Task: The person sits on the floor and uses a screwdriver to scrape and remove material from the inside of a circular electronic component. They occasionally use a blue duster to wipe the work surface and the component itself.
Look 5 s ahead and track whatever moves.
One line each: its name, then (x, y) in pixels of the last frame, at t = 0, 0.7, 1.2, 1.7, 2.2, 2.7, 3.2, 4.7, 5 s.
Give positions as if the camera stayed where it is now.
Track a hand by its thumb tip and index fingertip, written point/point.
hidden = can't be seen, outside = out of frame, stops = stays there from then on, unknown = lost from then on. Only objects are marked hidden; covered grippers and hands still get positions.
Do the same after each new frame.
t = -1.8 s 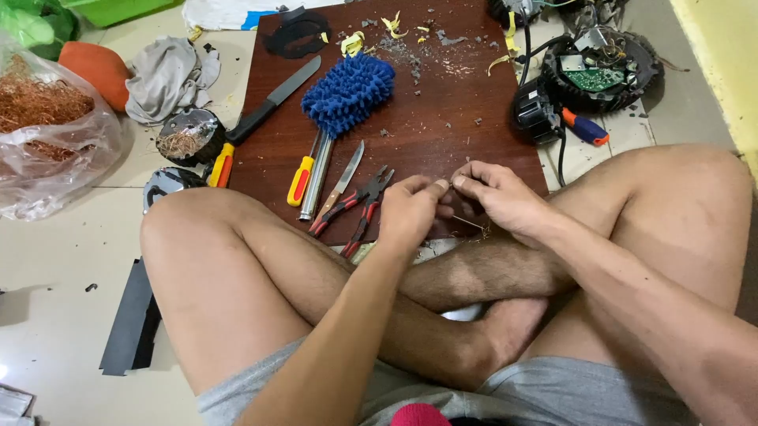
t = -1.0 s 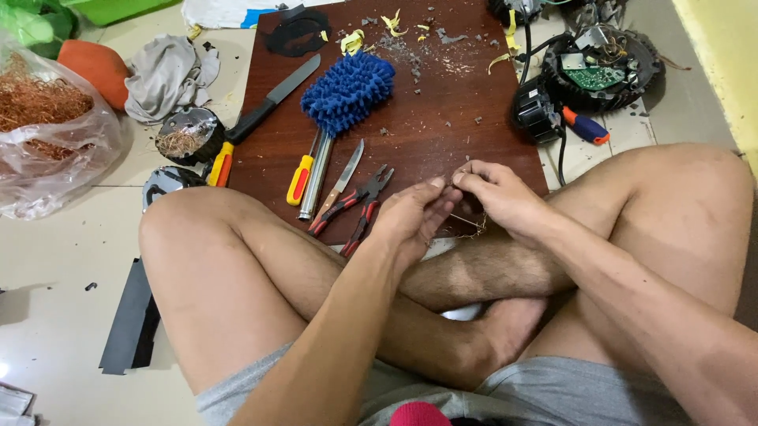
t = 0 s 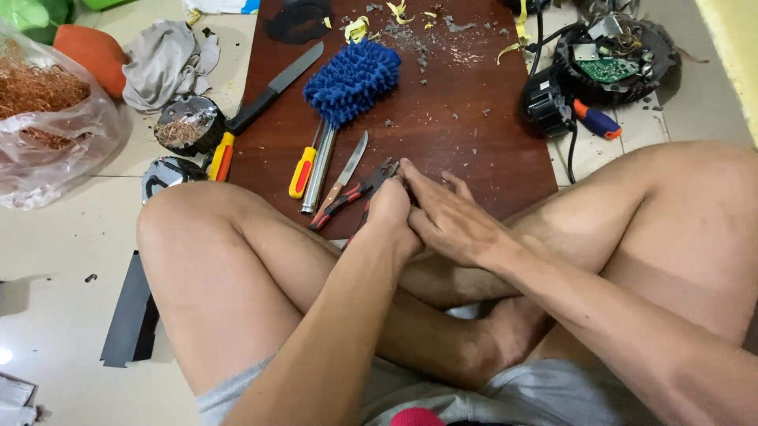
round black electronic component with cables: (547, 103) (547, 103) (547, 103) (547, 103) (547, 103) (547, 103) (547, 103) (543, 102) (518, 115)
screwdriver with translucent blue handle: (461, 214) (461, 214) (430, 206) (447, 172) (468, 170) (470, 182) stops
red and black pliers: (364, 191) (364, 191) (364, 191) (364, 191) (345, 173) (287, 156) stops
left hand: (392, 169)/(410, 182) (210, 124)/(230, 128) (146, 108)/(169, 105) (353, 154)/(344, 162) (352, 177)/(330, 172) (299, 160)/(272, 160) (408, 212)/(405, 209) (384, 202)/(381, 204) (398, 224)/(397, 195)
right hand: (423, 219)/(403, 165) (467, 161)/(467, 161) (436, 193)/(448, 198) (451, 188)/(454, 172) (470, 180)/(465, 164) (555, 102)/(525, 136) (487, 125)/(486, 140) (558, 113)/(546, 126) (529, 133)/(534, 131)

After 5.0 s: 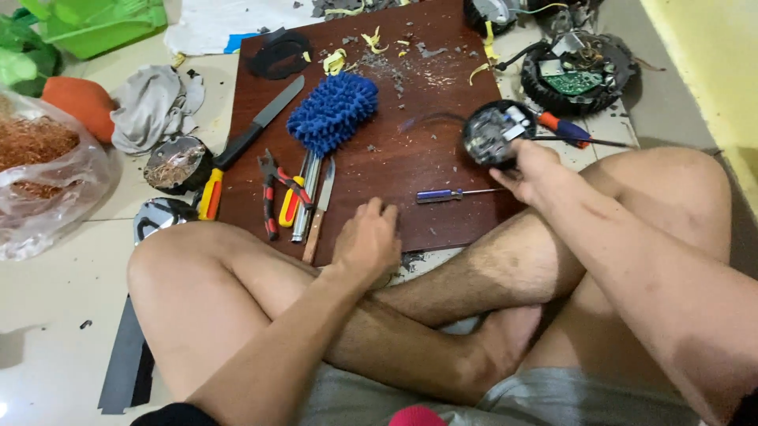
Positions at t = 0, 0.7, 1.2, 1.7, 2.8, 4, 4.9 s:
round black electronic component with cables: (497, 134) (459, 164) (466, 161) (471, 169) (429, 211) (433, 211) (427, 216)
screwdriver with translucent blue handle: (462, 193) (462, 193) (404, 224) (395, 220) (392, 240) (390, 246) (365, 247)
left hand: (391, 246)/(388, 217) (429, 238)/(443, 196) (397, 239)/(396, 246) (411, 234)/(408, 225) (410, 265)/(405, 235) (423, 248)/(421, 238) (392, 259)/(398, 245)
right hand: (509, 149)/(514, 147) (473, 177)/(486, 161) (500, 92)/(556, 26) (476, 150)/(488, 139) (439, 172)/(439, 179) (445, 172)/(446, 184) (431, 178)/(434, 192)

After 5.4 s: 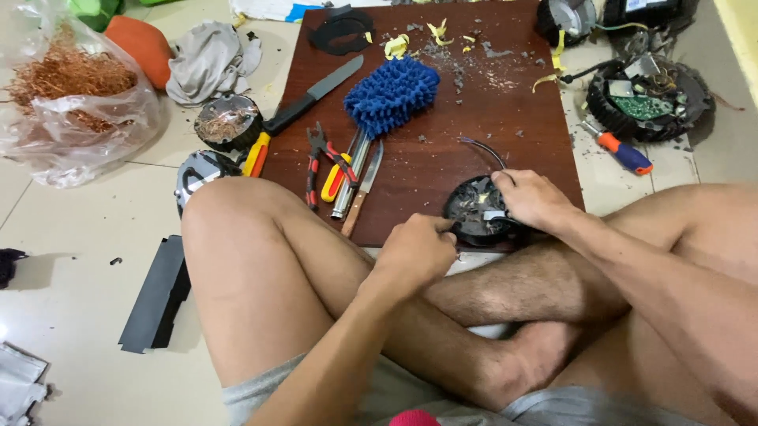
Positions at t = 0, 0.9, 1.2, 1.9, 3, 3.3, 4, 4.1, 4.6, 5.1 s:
round black electronic component with cables: (483, 212) (501, 193) (501, 194) (500, 198) (501, 205) (513, 195) (512, 182) (510, 182) (505, 182) (494, 187)
screwdriver with translucent blue handle: (456, 222) (418, 187) (465, 201) stops
red and black pliers: (322, 155) (322, 155) (322, 155) (374, 145) (492, 208) (517, 228) (386, 176) (328, 147) (322, 146) (327, 141)
left hand: (445, 236)/(450, 232) (402, 207)/(402, 207) (382, 157)/(347, 147) (366, 159)/(346, 160) (469, 221)/(450, 229) (512, 211)/(514, 227) (374, 159)/(388, 166) (322, 132)/(331, 133) (316, 124)/(316, 137) (429, 226)/(401, 217)
right hand: (498, 173)/(494, 185) (508, 173)/(518, 167) (505, 183)/(507, 180) (499, 191)/(495, 179) (506, 161)/(512, 174) (532, 147)/(532, 163) (546, 145)/(558, 156) (547, 145)/(558, 158) (538, 146)/(544, 160) (518, 151)/(519, 155)

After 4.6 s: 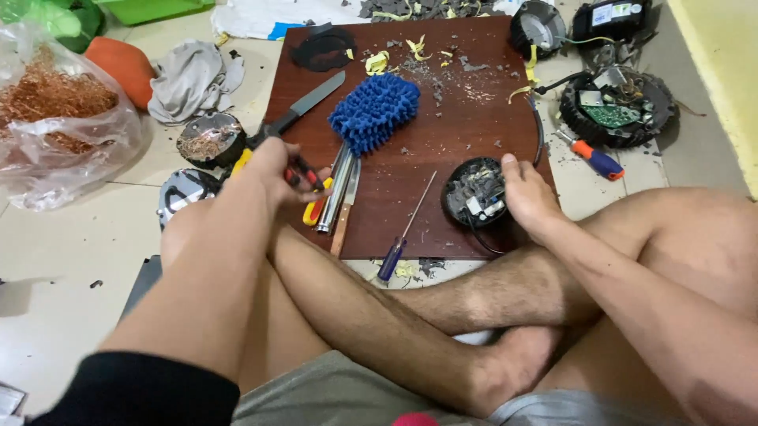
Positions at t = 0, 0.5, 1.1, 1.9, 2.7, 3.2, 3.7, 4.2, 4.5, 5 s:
round black electronic component with cables: (478, 193) (468, 198) (467, 204) (456, 222) (463, 218) (460, 217) (463, 215) (464, 216) (467, 215) (459, 218)
screwdriver with translucent blue handle: (404, 235) (404, 235) (412, 230) (396, 226) hidden hidden hidden hidden (437, 216) (432, 219)
left hand: (291, 145)/(293, 158) (408, 239)/(381, 232) (400, 246)/(399, 235) (385, 231)/(396, 225) (422, 243)/(430, 248) (442, 262)/(447, 271) (485, 264)/(487, 272) (445, 247)/(441, 246) (427, 225)/(435, 222) (423, 243)/(420, 243)
right hand: (505, 157)/(514, 169) (488, 163)/(490, 166) (478, 171)/(477, 183) (467, 181)/(467, 187) (472, 180)/(472, 190) (484, 182)/(480, 195) (488, 183)/(489, 194) (480, 186)/(480, 194) (484, 185)/(486, 186) (468, 188)/(469, 191)

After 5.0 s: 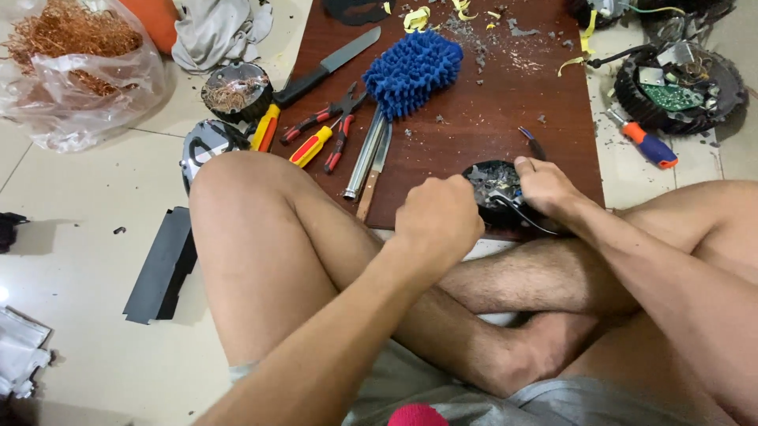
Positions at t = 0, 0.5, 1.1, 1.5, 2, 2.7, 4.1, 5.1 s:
screwdriver with translucent blue handle: (474, 191) (469, 194) (457, 195) (451, 196) hidden hidden (448, 205) (450, 206)
left hand: (462, 215)/(457, 214) (462, 201)/(464, 203) (488, 216)/(485, 217) (441, 198)/(442, 196) (481, 226)/(471, 225) (479, 230)/(481, 237) (439, 218)/(445, 208) (434, 218)/(443, 206)
right hand: (512, 162)/(510, 166) (513, 163)/(513, 168) (514, 166)/(510, 176) (509, 167)/(508, 176) (512, 161)/(513, 166) (507, 161)/(510, 165) (508, 186)/(510, 188) (506, 204)/(541, 187)

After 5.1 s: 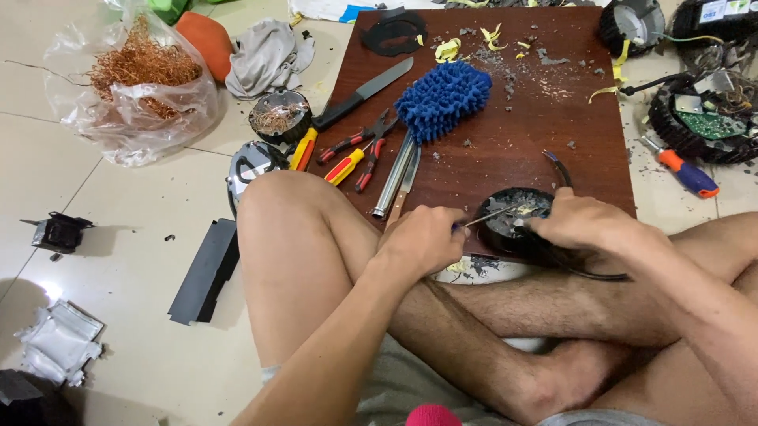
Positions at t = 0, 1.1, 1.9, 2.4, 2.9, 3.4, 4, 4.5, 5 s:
round black electronic component with cables: (516, 220) (534, 198) (531, 209) (532, 208) (526, 209) (530, 202) (529, 199) (523, 200) (529, 196)
screwdriver with translucent blue handle: (471, 222) (479, 219) (471, 219) (470, 222) (485, 232) (507, 236) (498, 224) (493, 227) (508, 216)
left hand: (455, 234)/(464, 223) (460, 241)/(470, 230) (457, 233)/(463, 223) (453, 236)/(459, 231) (463, 246)/(476, 242) (498, 259)/(503, 250) (493, 249)/(491, 239) (488, 246)/(493, 240) (507, 226)/(511, 221)
right hand: (529, 222)/(567, 205) (550, 207)/(564, 171) (559, 208)/(565, 190) (559, 211)/(565, 183) (548, 209)/(544, 174) (543, 190)/(551, 174) (528, 190)/(544, 177) stops

